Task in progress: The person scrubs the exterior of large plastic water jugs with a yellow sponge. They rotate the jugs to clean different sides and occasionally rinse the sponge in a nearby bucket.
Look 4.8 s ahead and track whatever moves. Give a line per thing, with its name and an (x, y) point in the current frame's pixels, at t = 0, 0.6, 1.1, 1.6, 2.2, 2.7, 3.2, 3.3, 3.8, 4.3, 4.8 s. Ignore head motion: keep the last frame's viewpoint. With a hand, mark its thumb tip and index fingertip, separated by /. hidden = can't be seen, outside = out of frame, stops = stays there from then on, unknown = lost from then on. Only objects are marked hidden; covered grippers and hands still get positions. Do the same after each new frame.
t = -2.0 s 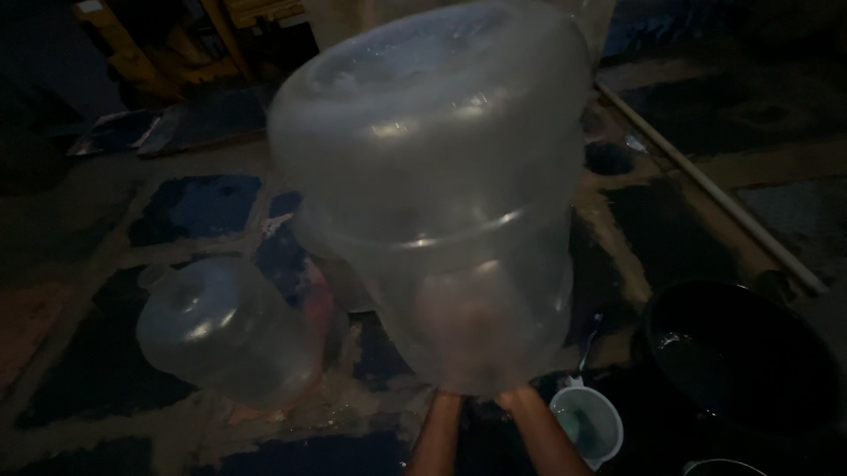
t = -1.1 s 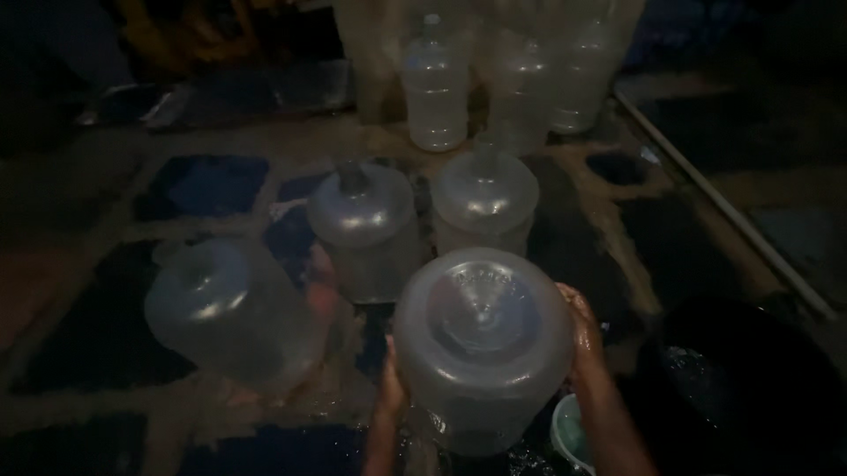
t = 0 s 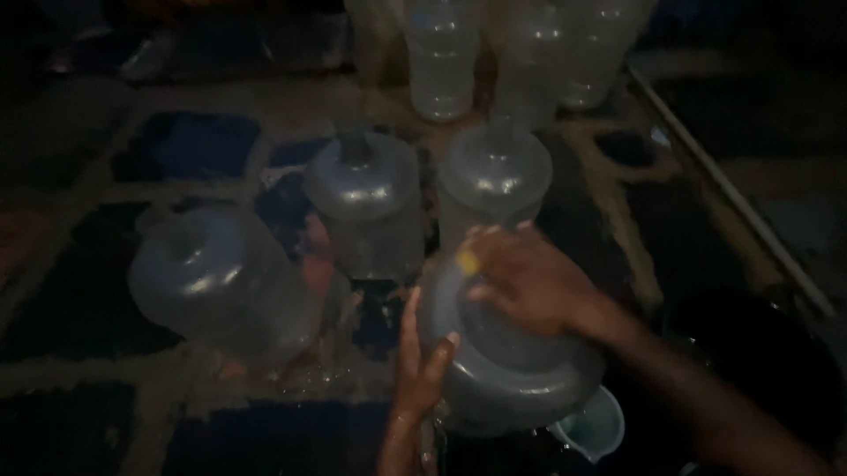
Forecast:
large clear plastic water jug: (510, 344) (505, 353) (508, 332) (520, 343) (524, 351) (510, 351) (530, 371) (536, 367) (502, 350) (500, 355) (490, 336)
yellow sponge: (470, 262) (528, 318) (528, 300) (522, 317) (535, 270) (550, 287) (490, 288) (542, 268) (563, 280) (540, 270) (487, 299)
left hand: (453, 338)/(417, 291) (459, 350)/(427, 306) (422, 439)/(411, 447) (459, 294)/(451, 262) (454, 301)/(451, 270) (440, 318)/(415, 298) (483, 338)/(430, 281) (481, 342)/(429, 285) (450, 335)/(394, 300) (443, 316)/(416, 273) (444, 319)/(409, 279)
right hand: (469, 307)/(464, 256) (525, 368)/(514, 304) (533, 361)/(522, 303) (527, 378)/(522, 309) (507, 316)/(519, 260) (553, 315)/(564, 266) (517, 323)/(505, 281) (524, 306)/(524, 261) (563, 304)/(576, 282) (548, 296)/(552, 268) (485, 352)/(486, 295)

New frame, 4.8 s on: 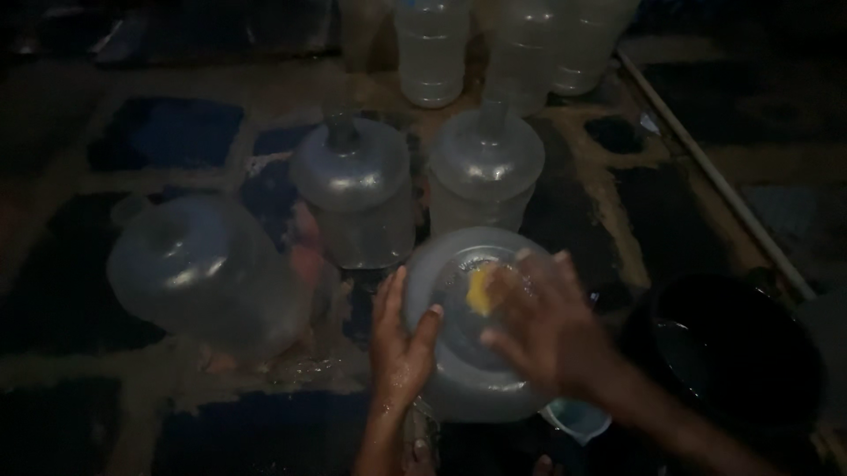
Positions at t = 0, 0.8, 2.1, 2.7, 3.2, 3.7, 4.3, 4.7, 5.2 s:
large clear plastic water jug: (484, 325) (483, 321) (500, 343) (481, 334) (500, 339) (477, 328) stops
yellow sponge: (482, 288) (489, 297) (426, 283) (457, 318) (463, 327) (492, 325) (604, 268) (582, 265) (571, 258)
left hand: (438, 309)/(402, 269) (432, 310)/(397, 273) (442, 322)/(408, 276) (418, 314)/(380, 281) (439, 313)/(418, 262) (420, 307)/(396, 267) (412, 304)/(386, 264) stops
right hand: (480, 341)/(480, 284) (493, 344)/(490, 298) (472, 300)/(441, 279) (478, 332)/(460, 322) (494, 321)/(482, 311) (496, 346)/(483, 328) (607, 240)/(591, 246) (581, 254)/(574, 260) (565, 239)/(572, 271)

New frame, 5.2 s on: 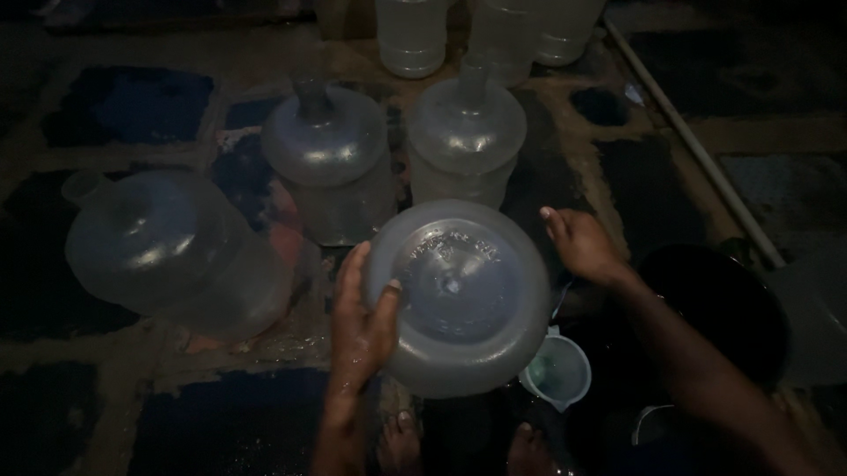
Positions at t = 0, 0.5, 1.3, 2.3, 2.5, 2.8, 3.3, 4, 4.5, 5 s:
large clear plastic water jug: (455, 299) (458, 303) (471, 304) (471, 311) (457, 315) (479, 324) (463, 298) stops
yellow sponge: (553, 228) (540, 220) (468, 269) (471, 238) (460, 341) (494, 294) (597, 253) hidden hidden hidden
left hand: (391, 284)/(363, 244) (396, 284)/(367, 242) (408, 287)/(381, 244) (409, 296)/(388, 251) (387, 292)/(366, 253) (428, 306)/(386, 265) (415, 307)/(406, 267) (414, 299)/(412, 267) (410, 304)/(411, 270) (401, 309)/(402, 275)
right hand: (547, 209)/(554, 242) (533, 222)/(535, 212) (480, 292)/(463, 278) (469, 261)/(461, 249) (476, 331)/(459, 318) (512, 290)/(498, 281) (603, 258)/(598, 256) (584, 336)/(583, 342) (702, 312)/(699, 317) (670, 418)/(673, 425)

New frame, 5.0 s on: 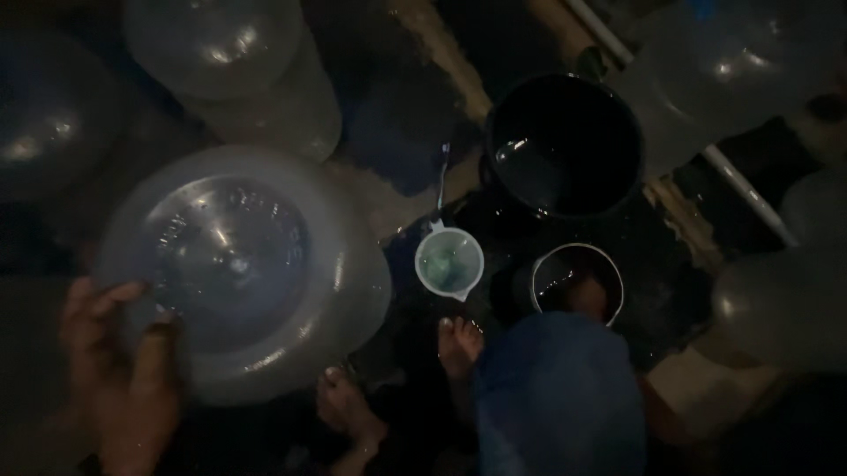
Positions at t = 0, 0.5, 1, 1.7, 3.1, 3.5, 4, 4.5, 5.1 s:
large clear plastic water jug: (245, 275) (258, 264) (242, 297) (264, 290) (273, 286) (266, 283) (242, 288) (260, 265) (258, 285)
yellow sponge: hidden hidden (150, 293) (298, 220) (155, 312) (224, 347) (271, 316) (278, 292) (287, 259)
left hand: (160, 332)/(129, 296) (170, 293)/(115, 256) (167, 297)/(89, 255) (169, 311)/(99, 268) (162, 306)/(121, 263) (151, 313)/(120, 268) (125, 328)/(93, 284) (141, 309)/(119, 262) (151, 302)/(110, 261)
right hand: (559, 264)/(564, 268) (436, 207)/(428, 218) (162, 285)/(118, 216) (320, 236)/(279, 208) (170, 282)/(112, 214) (236, 353)/(170, 291) (289, 324)/(253, 289) (635, 281)/(626, 266) (321, 270)/(292, 236)

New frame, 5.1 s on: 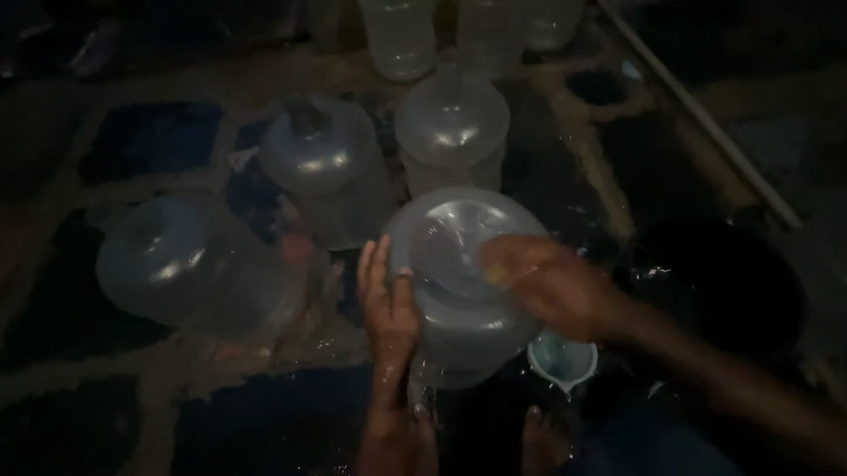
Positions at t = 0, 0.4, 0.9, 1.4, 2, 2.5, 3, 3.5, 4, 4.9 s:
large clear plastic water jug: (466, 284) (469, 280) (463, 283) (472, 285) (579, 209) (491, 239) (445, 274) (472, 252) (458, 268) (464, 263)
yellow sponge: (496, 274) (400, 263) (430, 298) (554, 211) outside (629, 226) (534, 266) (682, 403) (476, 260) (474, 307)
left hand: (402, 267)/(387, 233) (398, 269)/(379, 235) (390, 272)/(373, 239) (385, 276)/(375, 244) (373, 380)/(348, 210) (389, 260)/(402, 233) (364, 284)/(378, 273) (458, 236)/(422, 188) (471, 221)/(466, 204) (464, 224)/(468, 213)
right hand: (523, 289)/(502, 260) (419, 288)/(413, 225) (435, 309)/(419, 257) (559, 215)/(545, 223) (637, 150)/(599, 146) (578, 235)/(560, 229) (537, 268)/(531, 261) (702, 405)/(697, 410) (511, 258)/(507, 232) (487, 315)/(490, 280)

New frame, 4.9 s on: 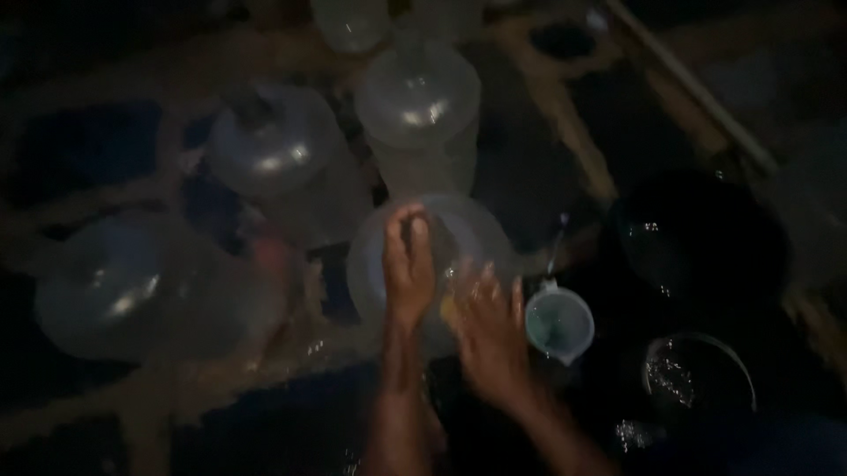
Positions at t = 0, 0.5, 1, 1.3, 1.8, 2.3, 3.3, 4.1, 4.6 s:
large clear plastic water jug: (430, 271) (421, 315) (400, 331) (432, 346) (475, 324) (407, 341) (403, 320) (409, 312) (382, 299)
yellow sponge: (450, 311) (462, 265) (436, 327) (415, 244) (514, 233) (501, 287) (681, 341) hidden hidden
small metal bucket: (699, 382) (699, 382) (699, 382) (699, 382) (699, 382) (699, 382) (699, 382) (617, 327) (567, 282)
left hand: (422, 229)/(426, 215) (391, 302)/(349, 273) (363, 311)/(314, 298) (445, 320)/(409, 287) (510, 332)/(499, 283) (309, 316)/(281, 314) (363, 299)/(333, 293) (386, 285)/(355, 273) (367, 274)/(326, 264)
right hand: (466, 317)/(462, 279) (467, 277)/(465, 250) (446, 348)/(442, 311) (431, 272)/(422, 240) (517, 270)/(509, 239) (488, 280)/(487, 266) (642, 299)/(647, 299) (564, 302)/(564, 303) (569, 277)/(563, 285)

